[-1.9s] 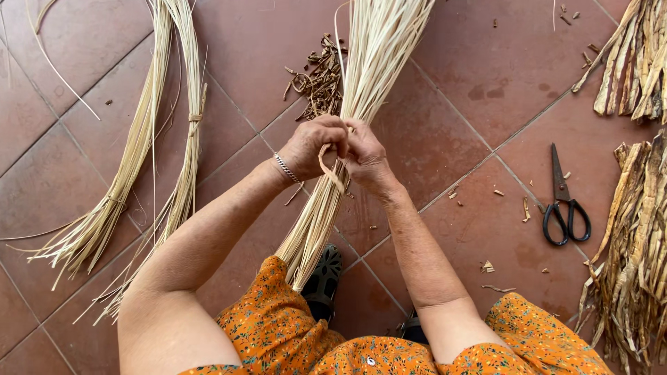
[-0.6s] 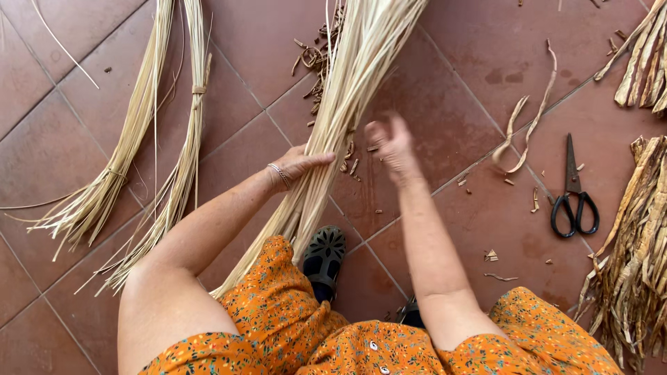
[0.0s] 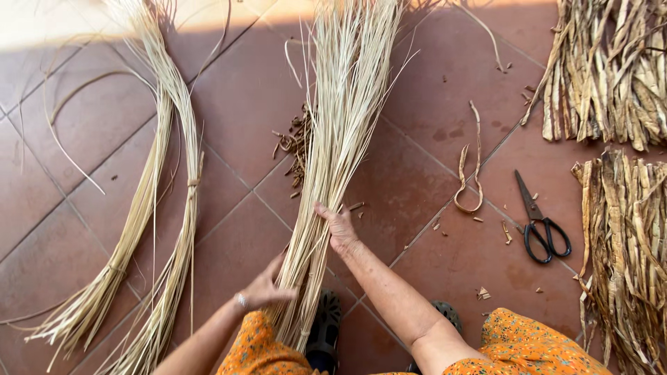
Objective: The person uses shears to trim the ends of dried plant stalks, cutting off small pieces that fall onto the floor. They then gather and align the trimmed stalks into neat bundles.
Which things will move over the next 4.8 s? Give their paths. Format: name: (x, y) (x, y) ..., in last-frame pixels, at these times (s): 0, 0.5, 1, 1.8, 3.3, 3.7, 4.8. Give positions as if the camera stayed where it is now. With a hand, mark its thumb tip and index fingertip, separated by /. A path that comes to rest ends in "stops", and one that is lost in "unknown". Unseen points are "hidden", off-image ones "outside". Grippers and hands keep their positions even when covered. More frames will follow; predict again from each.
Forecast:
large bundle of pale stalks: (336, 156) (274, 147) (370, 184) (358, 188) (365, 191) (365, 191) (401, 182)
pair of thin pale stalk bundles: hidden hidden hidden (290, 218) (297, 209) (295, 226) (309, 210)
tied bundle of pale stalks: hidden hidden (258, 189) (239, 207) (228, 227) stops
left hand: (297, 294)/(287, 253) (279, 240)/(271, 219) (270, 192)/(262, 187) (241, 253)/(228, 243) (288, 278)/(274, 268) (270, 340)/(253, 323) (279, 333)/(274, 328)
right hand: (316, 206)/(319, 196) (280, 118)/(279, 103) (383, 145)/(385, 145) (359, 196)/(376, 191) (387, 179)/(409, 166) (357, 180)/(353, 163) (401, 183)/(401, 167)

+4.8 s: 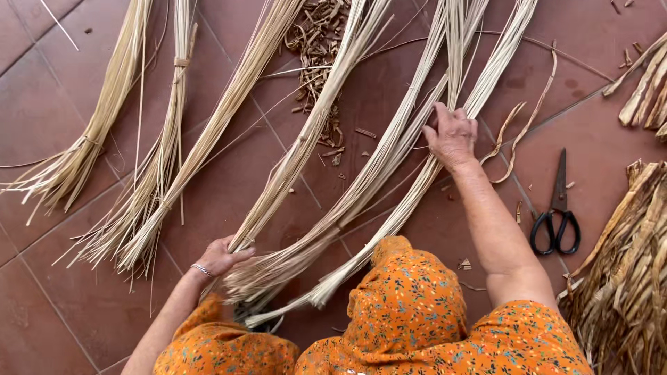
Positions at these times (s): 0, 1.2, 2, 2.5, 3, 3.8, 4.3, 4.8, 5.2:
large bundle of pale stalks: (422, 130) (358, 203) (251, 247) (229, 210) stops
pair of thin pale stalk bundles: (307, 135) (264, 163) (243, 178) (271, 143) outside (54, 124) outside outside outside
left hand: (251, 252)/(248, 244) (223, 218)/(224, 215) (283, 271)/(283, 247) (230, 228)/(229, 222) outside (106, 237)/(99, 235) (40, 259)/(38, 256) (12, 282)/(27, 284) outside
right hand: (422, 130)/(430, 110) (379, 222)/(399, 219) (299, 226)/(309, 228) (311, 234)/(314, 231) (319, 234)/(323, 233) (326, 234)/(331, 232) stops

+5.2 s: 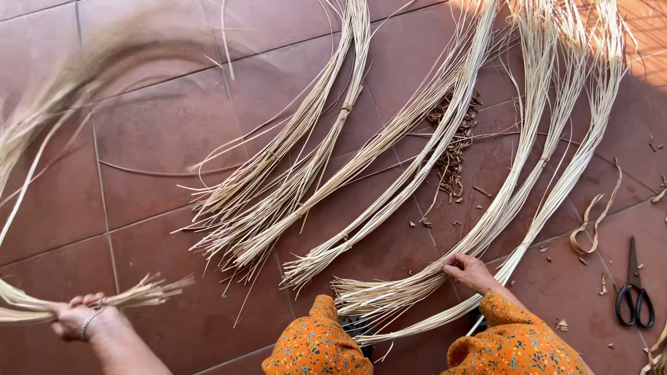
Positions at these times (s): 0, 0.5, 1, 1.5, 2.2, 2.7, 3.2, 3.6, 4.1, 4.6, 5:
large bundle of pale stalks: (521, 177) (521, 177) (521, 177) (521, 177) (521, 177) (521, 177) (521, 177) (521, 177) (521, 177) (521, 177) (540, 199)
pair of thin pale stalk bundles: (21, 156) (187, 47) (274, 119) (213, 133) (232, 115) stops
tied bundle of pale stalks: (370, 151) (370, 151) (370, 151) (370, 151) (344, 140) (332, 161) stops
pair of thin pale stalk bundles: (425, 161) (425, 161) (425, 161) (425, 161) (425, 161) (425, 161) (425, 161) (425, 161) (457, 139) (419, 94) (426, 152)
left hand: (40, 304)/(61, 306) (190, 102)/(171, 86) (233, 174)/(234, 172) (201, 167)/(193, 153) (308, 194)/(301, 200) (314, 216)/(303, 200) (385, 181)/(385, 149) (397, 168)/(398, 142) (413, 190)/(414, 157) (386, 132)/(383, 117) (413, 191)/(416, 160)
right hand: (445, 267)/(445, 268) (448, 272)/(450, 273) (449, 275)/(450, 272) (450, 275)/(453, 272) (465, 284)/(465, 279) (469, 300)/(470, 296) (487, 343)/(486, 336) (496, 342)/(495, 334) (456, 215)/(459, 210) (477, 243)/(494, 242) (464, 237)/(478, 238)

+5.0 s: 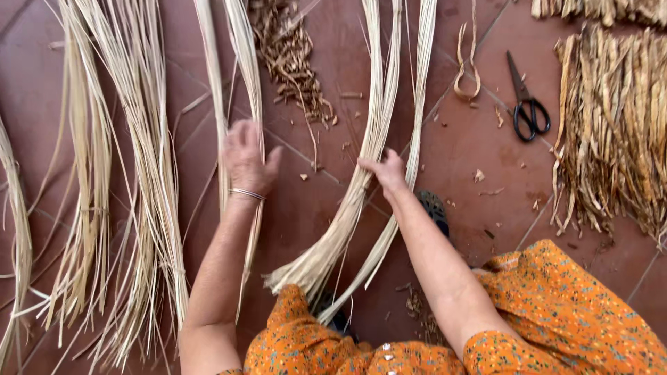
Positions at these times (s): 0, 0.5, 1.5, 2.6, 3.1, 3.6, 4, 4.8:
large bundle of pale stalks: (375, 141) (346, 153) (351, 195) (356, 196) (362, 184) (359, 185) (355, 193) (366, 169)
pair of thin pale stalk bundles: (240, 125) (245, 186) stops
left hand: (278, 155)/(254, 121) (311, 210)/(314, 216) (307, 238)/(300, 224) (327, 263)/(326, 257) (306, 262)/(304, 255) (294, 260)/(293, 254) (289, 256)/(294, 249) (300, 272)/(304, 267)
right hand: (361, 161)/(376, 149) (359, 154)/(359, 155) (391, 185)/(406, 180) (354, 224)/(351, 216) (333, 212)/(336, 209) (317, 236)/(323, 227) (307, 247)/(308, 237) (359, 180)/(373, 168)

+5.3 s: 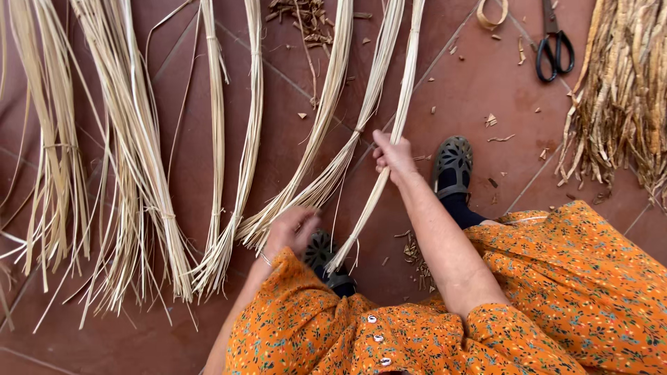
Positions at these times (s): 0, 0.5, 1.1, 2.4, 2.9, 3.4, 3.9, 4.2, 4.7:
large bundle of pale stalks: (365, 115) (351, 91) (338, 91) (365, 105) (370, 67) (372, 28) (379, 19) (335, 10) (324, 25)
pair of thin pale stalk bundles: (236, 125) (236, 125) (236, 125) (236, 125) (236, 125) (236, 125) outside outside outside
left hand: (317, 219)/(315, 212) (303, 190)/(300, 192) (309, 201)/(298, 186) (320, 246)/(303, 233) (242, 123)/(196, 102) (264, 42)/outside (217, 24)/(204, 19) outside (135, 28)/(113, 25)
right hand: (375, 133)/(381, 139) (342, 146)/(344, 145) (350, 147)/(352, 139) (376, 137)/(346, 131) (340, 143)/(341, 140) (343, 150)/(341, 147) (347, 141)/(350, 140) (304, 164)/(306, 158) (321, 125)/(325, 123)

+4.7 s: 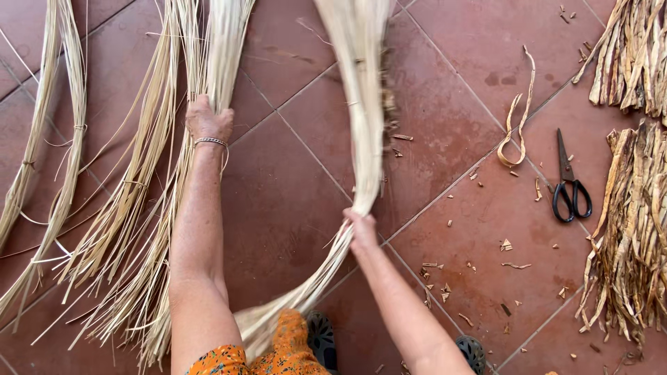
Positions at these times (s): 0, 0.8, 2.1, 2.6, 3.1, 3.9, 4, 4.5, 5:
large bundle of pale stalks: (365, 135) (349, 152) (300, 146) (325, 138) (352, 194) stops
pair of thin pale stalk bundles: (219, 94) (272, 115) stops
tan dried tying strip: (516, 125) (516, 125) (516, 125) (508, 132) (502, 180) (433, 242) (434, 242) (459, 221) (491, 250)
thin brown dried strip: hidden (411, 74) (416, 54) (519, 110) (500, 189) (436, 214) (435, 211) (500, 215) (526, 247)
left hand: (225, 112)/(210, 108) (284, 179)/(273, 153) (267, 273)/(259, 256) (282, 268)/(271, 241) (446, 230)/(432, 231) (422, 204)/(433, 204) (422, 203)/(434, 204) (482, 220)/(477, 233) (509, 260)/(497, 266)
right hand: (345, 210)/(349, 209) (317, 217)/(319, 212) (427, 86)/(430, 85) (501, 157)/(517, 149) (521, 217)/(523, 210) (490, 299)/(490, 300) (489, 305)/(494, 306) (508, 335)/(500, 299) (551, 267)/(541, 265)

